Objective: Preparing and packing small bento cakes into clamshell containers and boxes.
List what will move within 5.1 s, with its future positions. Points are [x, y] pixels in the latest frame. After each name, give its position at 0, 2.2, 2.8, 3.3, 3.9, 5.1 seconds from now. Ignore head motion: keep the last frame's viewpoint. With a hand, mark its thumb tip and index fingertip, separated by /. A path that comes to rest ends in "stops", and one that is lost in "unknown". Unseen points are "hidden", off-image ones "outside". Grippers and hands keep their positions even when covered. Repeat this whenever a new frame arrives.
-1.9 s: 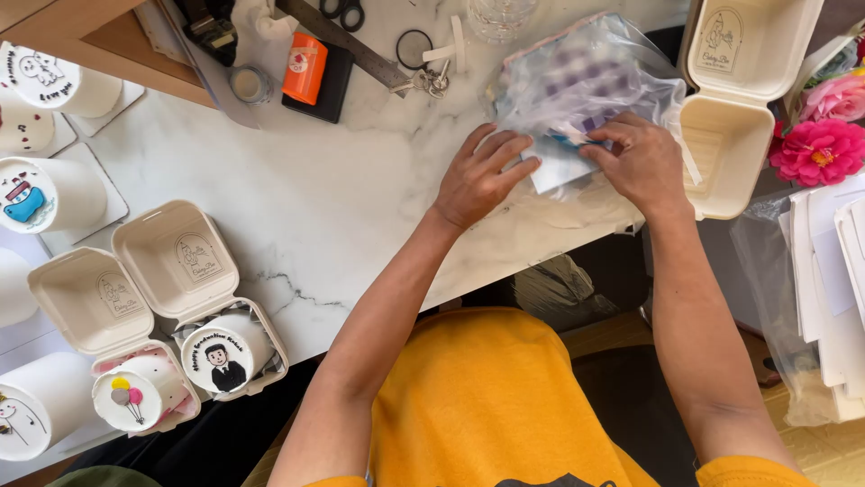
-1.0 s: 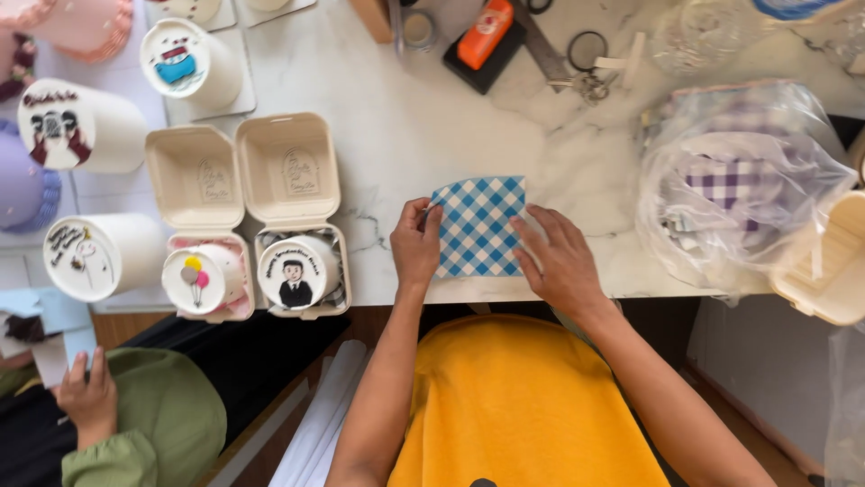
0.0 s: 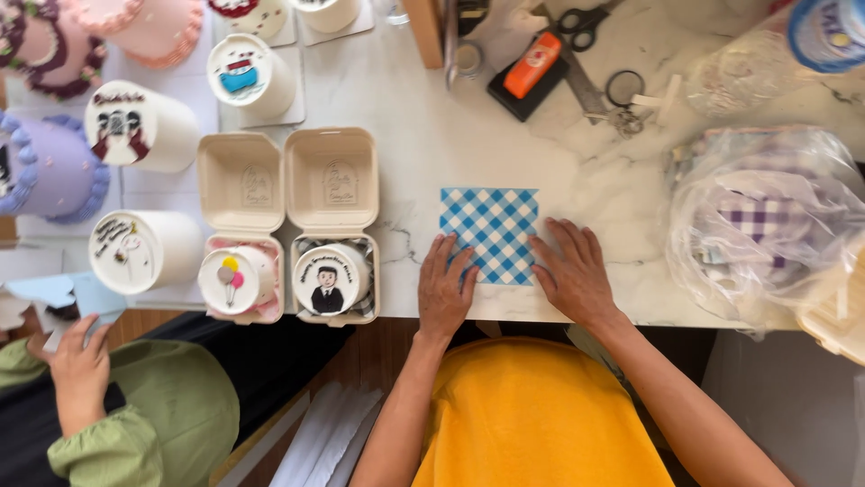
black-handled icing spatula: hidden hidden [759, 158] [675, 150] [600, 180] [623, 157]
crumpled white tissue: [507, 34] [507, 34] [526, 10] [592, 126] [586, 161] [575, 175]
left hand: [476, 268]/[469, 250] [491, 213]/[484, 194] [539, 16]/[516, 17] [595, 138]/[591, 135] [595, 168]/[567, 149] [589, 187]/[585, 169]
right hand: [536, 268]/[534, 236] outside [721, 243]/[781, 199] [641, 229]/[662, 199] [602, 244]/[607, 216] [599, 234]/[608, 213]

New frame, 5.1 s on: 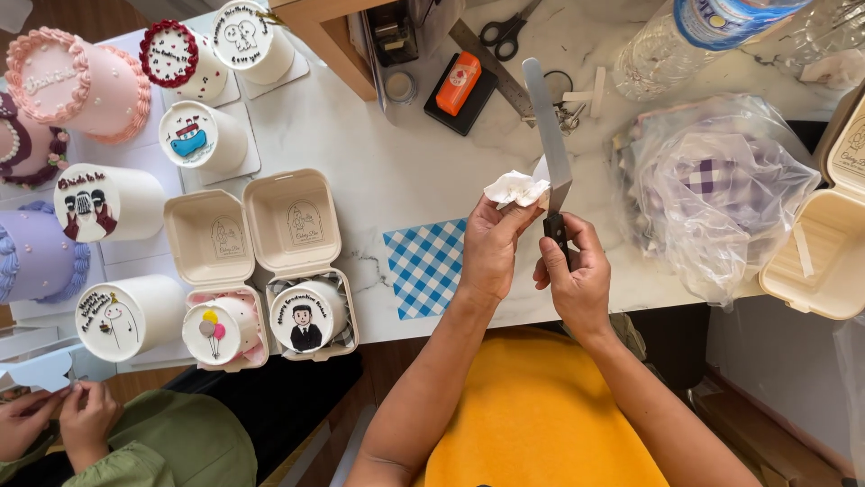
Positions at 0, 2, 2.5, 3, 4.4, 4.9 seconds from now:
black-handled icing spatula: [556, 165] [763, 64] hidden hidden hidden hidden
crumpled white tissue: [518, 187] [453, 165] [452, 197] [452, 194] [524, 103] [524, 103]
left hand: [526, 200]/[523, 182] [457, 174]/[441, 164] [447, 209]/[436, 202] [447, 205]/[437, 205] [208, 227]/[213, 216] [141, 183]/[136, 170]
right hand: [545, 242]/[553, 220] [698, 139]/[716, 117] unknown

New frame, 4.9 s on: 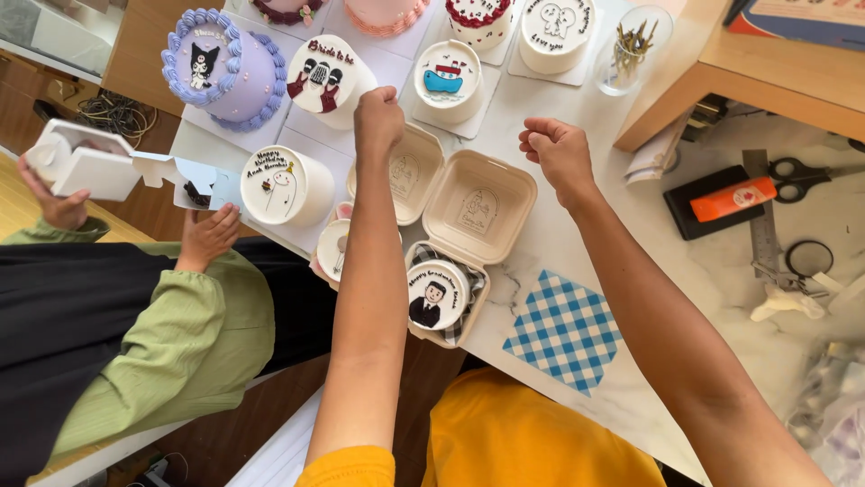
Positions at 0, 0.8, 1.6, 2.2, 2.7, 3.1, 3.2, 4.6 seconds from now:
boat cake on white board: [450, 81] [450, 81] [450, 81] [450, 81] [458, 88] [458, 92] [458, 91] [513, 164]
left hand: [389, 106]/[391, 89] [404, 113]/[408, 100] [412, 116]/[416, 110] [412, 118]/[421, 107] [409, 123]/[423, 105] [415, 126]/[424, 109] [416, 127]/[424, 110] [454, 201]/[462, 179]
right hand: [534, 133]/[525, 122] [498, 128]/[488, 122] [488, 129]/[485, 125] [491, 131]/[489, 127] [494, 128]/[494, 124] [487, 128]/[485, 128] [487, 128]/[484, 128] [558, 220]/[549, 197]

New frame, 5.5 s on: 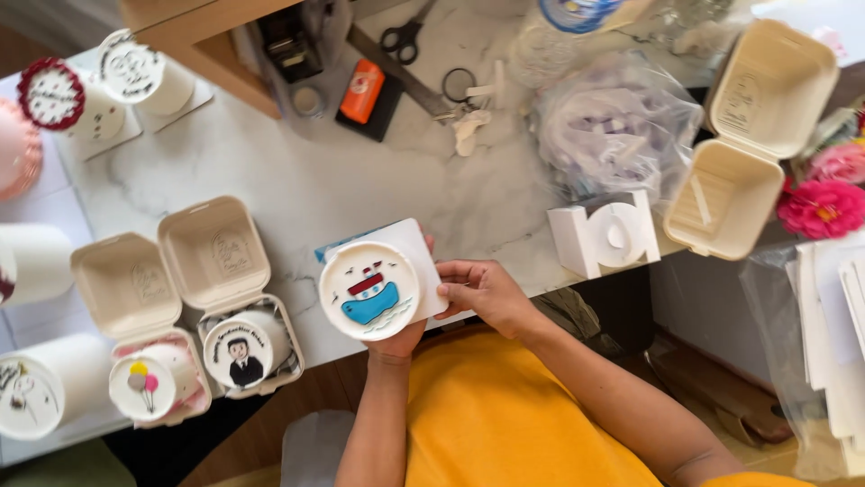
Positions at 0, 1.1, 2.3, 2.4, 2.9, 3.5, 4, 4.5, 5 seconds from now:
boat cake on white board: [374, 287] [424, 250] [329, 213] [331, 211] [323, 213] stops
left hand: [341, 269]/[389, 227] [385, 236]/[412, 221] [297, 285]/[312, 266] [297, 287]/[311, 266] [305, 295]/[310, 271] [438, 317]/[455, 302] [433, 435]/[436, 414] [258, 456]/[217, 450] [215, 443]/[182, 432]
right hand: [442, 287]/[427, 273] [466, 267]/[455, 249] [385, 225]/[376, 214] [387, 225]/[378, 214] [397, 226]/[400, 203] [461, 341]/[459, 311] [452, 428]/[456, 421] [443, 427]/[452, 428] [449, 432]/[454, 419]

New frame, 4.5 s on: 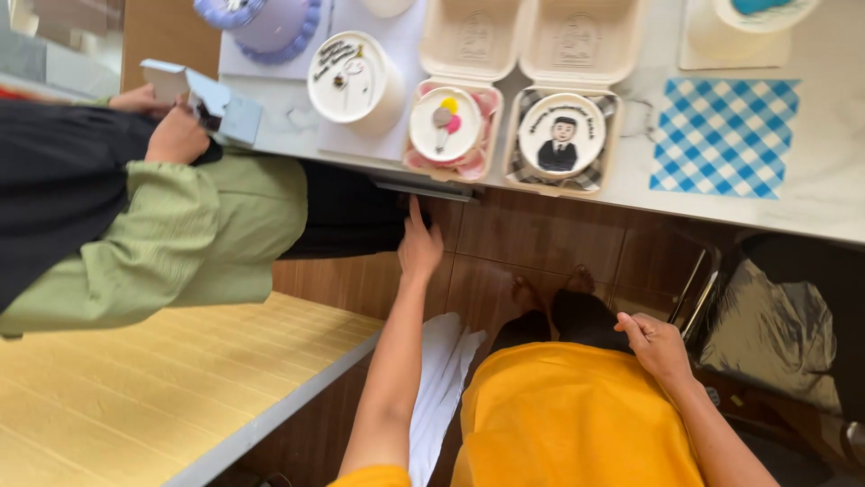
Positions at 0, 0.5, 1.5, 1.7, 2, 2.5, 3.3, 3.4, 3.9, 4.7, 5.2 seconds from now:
white drawer: [422, 191] [422, 191] [329, 162] [323, 165] [323, 175] [307, 167] [257, 174] stops
clear plastic glove: hidden hidden hidden hidden hidden hidden hidden hidden [313, 189] [299, 200] [296, 197]
left hand: [439, 226]/[413, 196] [406, 194]/[391, 165] [392, 204]/[371, 166] [391, 212]/[373, 178] [393, 221]/[378, 197] [382, 229]/[371, 212] [279, 171]/[282, 170] [289, 170]/[294, 170] [303, 177]/[306, 191] [289, 199]/[293, 204] [292, 191]/[295, 195]
right hand: [621, 317]/[621, 326] [618, 327]/[620, 322] [488, 285]/[492, 280] [482, 275]/[486, 270] [410, 212]/[407, 208] [325, 164]/[320, 159] [329, 164]/[326, 160] [329, 174]/[326, 171] [331, 198]/[331, 200] [307, 188]/[307, 189] [301, 177]/[302, 183]

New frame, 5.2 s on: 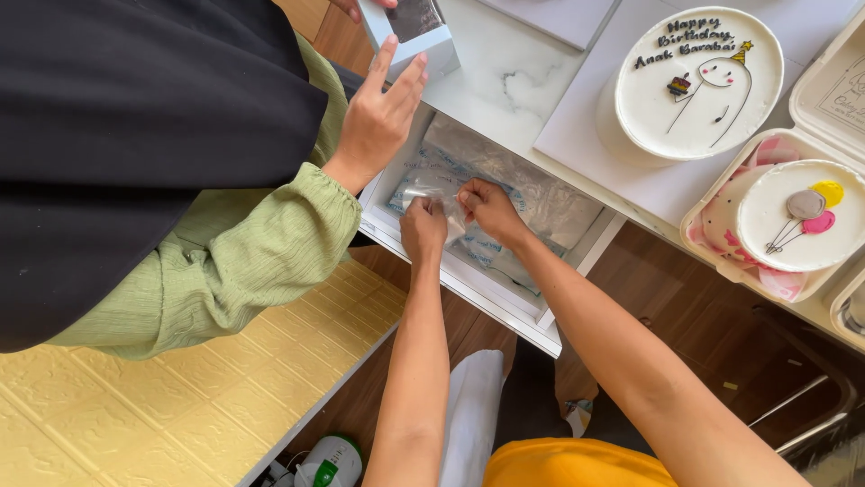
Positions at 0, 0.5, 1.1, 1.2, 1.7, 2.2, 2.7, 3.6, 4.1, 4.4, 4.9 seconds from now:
clear plastic glove: [443, 212] [455, 220] [455, 218] [455, 211] [486, 271] [554, 398] outside outside outside outside outside
left hand: [441, 203]/[438, 205] [473, 196]/[472, 194] [480, 205]/[461, 188] [478, 206]/[462, 200] [471, 209]/[475, 201] [444, 302]/[440, 287] outside outside outside outside outside
right hand: [462, 193]/[460, 200] [489, 185]/[483, 191] [481, 205]/[481, 202] [479, 207]/[478, 209] [548, 290]/[538, 295] [633, 406]/[624, 407] outside outside outside outside outside

